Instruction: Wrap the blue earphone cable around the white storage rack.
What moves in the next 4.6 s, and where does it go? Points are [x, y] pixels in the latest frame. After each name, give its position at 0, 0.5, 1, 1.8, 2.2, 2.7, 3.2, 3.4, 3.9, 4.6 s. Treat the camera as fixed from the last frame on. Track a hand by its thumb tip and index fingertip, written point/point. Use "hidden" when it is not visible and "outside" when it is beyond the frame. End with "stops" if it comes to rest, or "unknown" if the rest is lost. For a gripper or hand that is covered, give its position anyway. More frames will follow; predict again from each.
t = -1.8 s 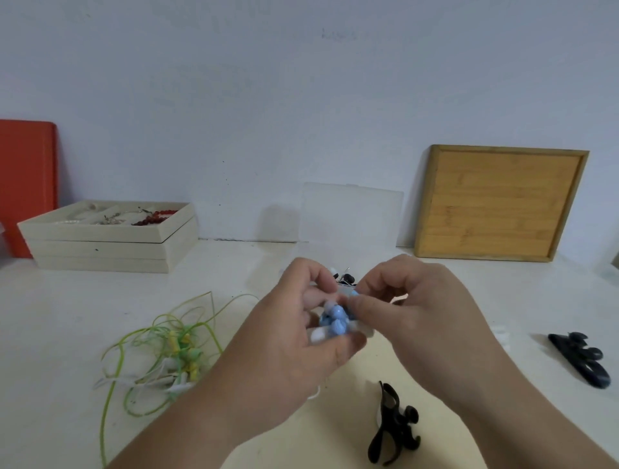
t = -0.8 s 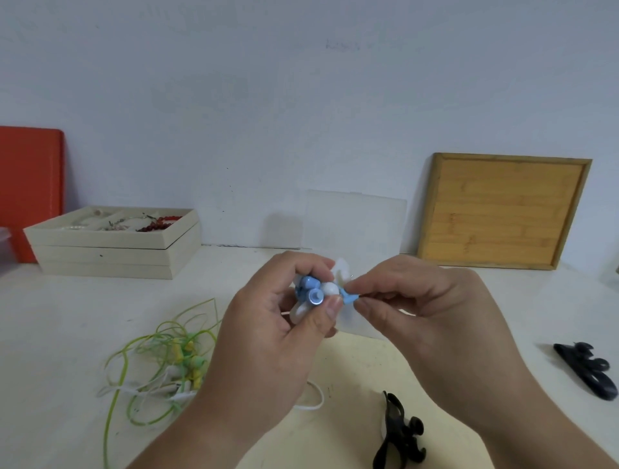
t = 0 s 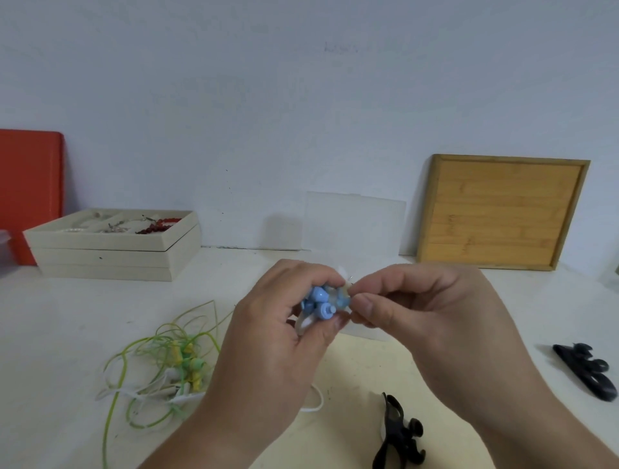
white cable winder with blue earphones: [324, 301] [320, 314] [311, 303] [336, 296] [337, 299] [331, 311] [340, 315] [337, 314] [331, 315] [328, 321]
left hand: [348, 316]/[351, 283] [356, 312]/[334, 314] [326, 308]/[311, 305] [345, 304]/[349, 283] [342, 307]/[342, 277] [327, 289]/[328, 284] [327, 300]/[329, 285] [319, 300]/[323, 282] [315, 306]/[314, 270] [322, 318]/[307, 291]
right hand: [347, 306]/[344, 299] [336, 314]/[332, 310] [331, 321]/[321, 319] [345, 297]/[353, 296] [347, 297]/[342, 290] [340, 312]/[348, 313] [351, 316]/[351, 318] [345, 314]/[344, 316] [341, 317]/[339, 289] [338, 320]/[333, 304]

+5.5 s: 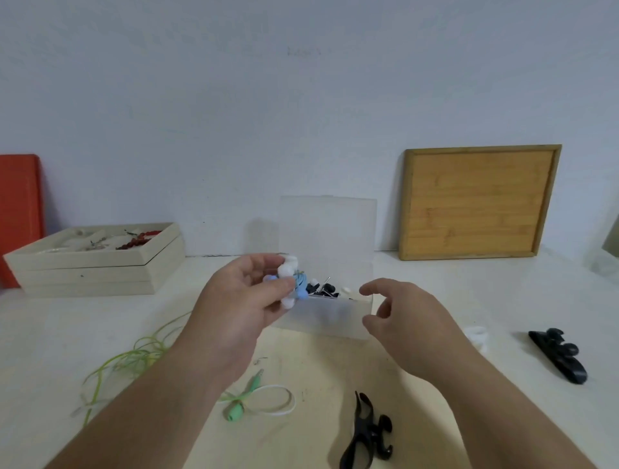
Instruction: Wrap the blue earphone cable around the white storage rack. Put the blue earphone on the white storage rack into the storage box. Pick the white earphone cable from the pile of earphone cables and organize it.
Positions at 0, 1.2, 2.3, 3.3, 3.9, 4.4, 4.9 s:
white cable winder with blue earphones: [292, 283] [360, 285] [352, 289] stops
white earphones: [266, 398] [266, 398] [266, 398] [332, 351] [261, 414] [263, 405] [292, 382]
tangle of green and yellow earphones: [135, 363] [135, 363] [135, 363] [176, 403] [174, 398] [171, 389] [153, 385]
left hand: [289, 285]/[289, 268] [365, 278]/[360, 280] [220, 265]/[228, 260] [178, 378]/[174, 361] [196, 314]/[184, 338] [158, 323]/[160, 276] [246, 356]/[234, 367]
right hand: [366, 313]/[356, 288] [375, 304]/[367, 293] [302, 333]/[299, 338] [438, 245]/[457, 264] [264, 338]/[258, 340] [272, 330]/[273, 343] unknown

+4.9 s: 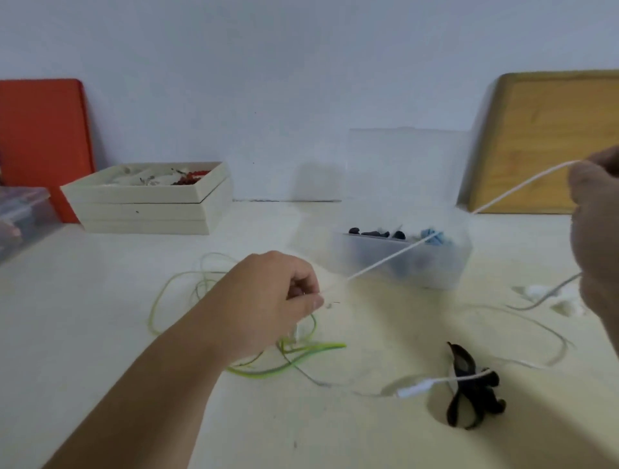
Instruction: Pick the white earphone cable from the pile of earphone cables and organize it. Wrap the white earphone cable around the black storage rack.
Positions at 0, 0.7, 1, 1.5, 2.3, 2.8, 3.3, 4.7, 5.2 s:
white earphones: [372, 330] [428, 298] [414, 246] [457, 294] [464, 283] [471, 301] [518, 330] [432, 325] [437, 315]
black cable winder: [472, 389] [472, 389] [472, 389] [472, 389] [472, 389] [472, 389] [479, 398] [420, 273] [421, 291]
tangle of green and yellow earphones: [232, 319] [193, 303] stops
left hand: [325, 298]/[313, 308] [309, 306]/[343, 305] [319, 370]/[333, 333] [277, 312]/[280, 318] [364, 260]/[374, 284] [447, 325]/[447, 367] [511, 404]/[506, 375] [411, 277]/[417, 251] [418, 292]/[430, 270]

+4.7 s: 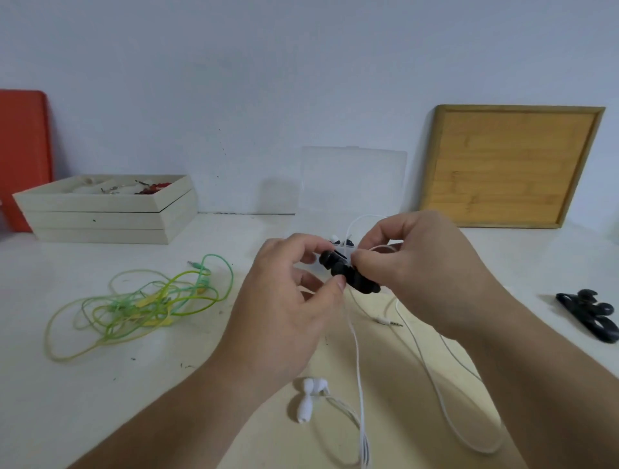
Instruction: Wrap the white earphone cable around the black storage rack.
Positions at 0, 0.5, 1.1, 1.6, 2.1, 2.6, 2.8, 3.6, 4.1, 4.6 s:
white earphones: [363, 319] [366, 310] [395, 289] [386, 290] [361, 271] [366, 261] [363, 264] [338, 271] [367, 265] [368, 279]
black cable winder: [349, 271] [348, 286] [336, 306] [333, 299] [322, 267] [342, 284] [345, 283] [306, 243] [351, 272] [356, 287]
left hand: [341, 273]/[343, 249] [343, 285]/[354, 266] [319, 304]/[337, 293] [316, 299]/[337, 286] [306, 274]/[324, 254] [333, 292]/[349, 269] [338, 289]/[352, 262] [302, 252]/[303, 225] [341, 284]/[352, 248] [343, 299]/[363, 276]
right hand: [361, 256]/[359, 268] [383, 211]/[382, 227] [522, 190]/[521, 194] [495, 209]/[503, 199] [357, 266]/[367, 277] [377, 236]/[376, 254] [370, 240]/[372, 262] [328, 274]/[330, 307] [370, 215]/[378, 246] [363, 225]/[368, 254]

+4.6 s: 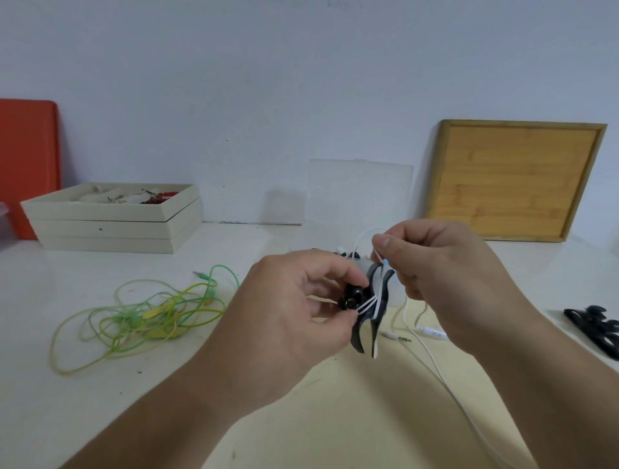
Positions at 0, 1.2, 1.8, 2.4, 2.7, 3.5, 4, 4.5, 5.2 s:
white earphones: [379, 295] [368, 280] [350, 268] [335, 271] [357, 289] [368, 285] [356, 267] [325, 269] [356, 277]
black cable winder: [368, 303] [351, 288] [339, 257] [306, 249] [336, 279] [356, 291] [349, 265] [313, 250] [339, 280]
left hand: [354, 315]/[376, 292] [338, 298]/[356, 270] [342, 268]/[334, 242] [300, 255]/[297, 234] [323, 289]/[341, 265] [345, 301]/[359, 281] [341, 280]/[342, 250] [307, 258]/[304, 235] [324, 295]/[342, 272]
right hand: [373, 239]/[379, 269] [371, 234]/[382, 263] [346, 282]/[346, 319] [338, 275]/[350, 313] [359, 256]/[364, 284] [373, 250]/[370, 264] [372, 243]/[372, 270] [324, 303]/[327, 328] [373, 235]/[375, 262]

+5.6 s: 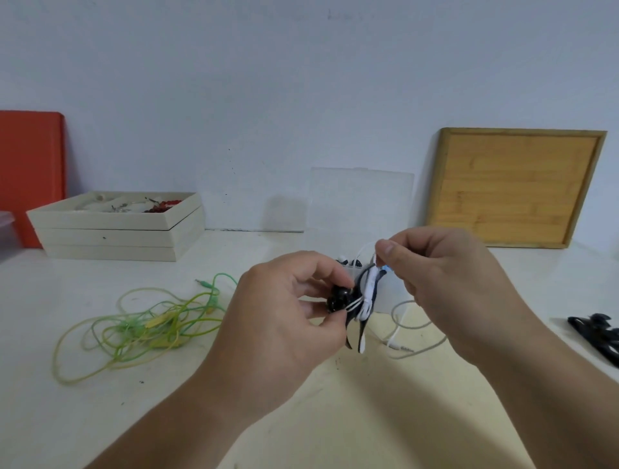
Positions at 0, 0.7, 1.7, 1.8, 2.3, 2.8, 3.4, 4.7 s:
white earphones: [368, 293] [328, 269] [370, 296] [362, 285] [330, 251] [280, 247] [310, 262] [373, 300]
black cable winder: [357, 301] [319, 260] [360, 298] [354, 284] [326, 247] [219, 234] [276, 243] [364, 301]
left hand: [347, 311]/[359, 294] [311, 270]/[311, 248] [360, 307]/[359, 285] [355, 297]/[352, 271] [326, 262]/[310, 234] [221, 243]/[208, 228] [273, 251]/[265, 234] [359, 314]/[364, 286]
right hand: [375, 241]/[377, 271] [334, 307]/[337, 346] [366, 257]/[366, 290] [367, 259]/[373, 299] [333, 299]/[327, 330] [437, 225]/[441, 260] [410, 233]/[419, 235] [378, 248]/[375, 273]

